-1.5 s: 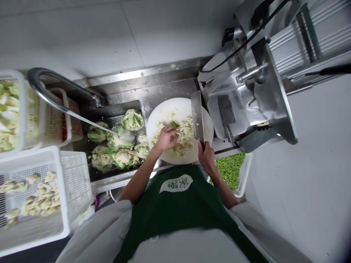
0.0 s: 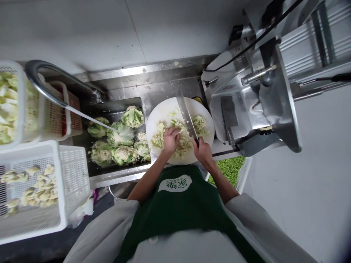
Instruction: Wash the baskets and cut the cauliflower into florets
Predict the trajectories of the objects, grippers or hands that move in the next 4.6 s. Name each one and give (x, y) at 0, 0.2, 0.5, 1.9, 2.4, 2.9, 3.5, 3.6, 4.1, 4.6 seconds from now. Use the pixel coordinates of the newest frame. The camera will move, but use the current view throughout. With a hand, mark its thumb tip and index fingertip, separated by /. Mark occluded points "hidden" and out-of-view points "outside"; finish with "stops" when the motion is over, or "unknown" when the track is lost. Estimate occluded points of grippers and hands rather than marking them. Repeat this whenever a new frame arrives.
cleaver with black handle: (187, 118) (181, 117) (179, 117) (194, 119) (180, 114) (222, 126) (200, 123) (198, 122) (193, 122) (198, 120)
cauliflower piece: hidden hidden hidden hidden hidden (196, 130) (187, 137) stops
left hand: (177, 134)/(181, 131) (177, 134)/(181, 132) (175, 134)/(177, 133) (185, 129)/(186, 130) (182, 129)/(184, 130) (196, 136)/(201, 134) (190, 139)/(190, 140) (190, 139)/(190, 140) (188, 138)/(188, 139) (187, 136)/(189, 137)
right hand: (193, 141)/(195, 141) (188, 138)/(190, 139) (187, 135)/(189, 137) (197, 141)/(199, 142) (188, 135)/(190, 135) (219, 149)/(219, 152) (203, 148)/(204, 150) (201, 147)/(202, 148) (195, 142)/(196, 144) (202, 144)/(203, 145)

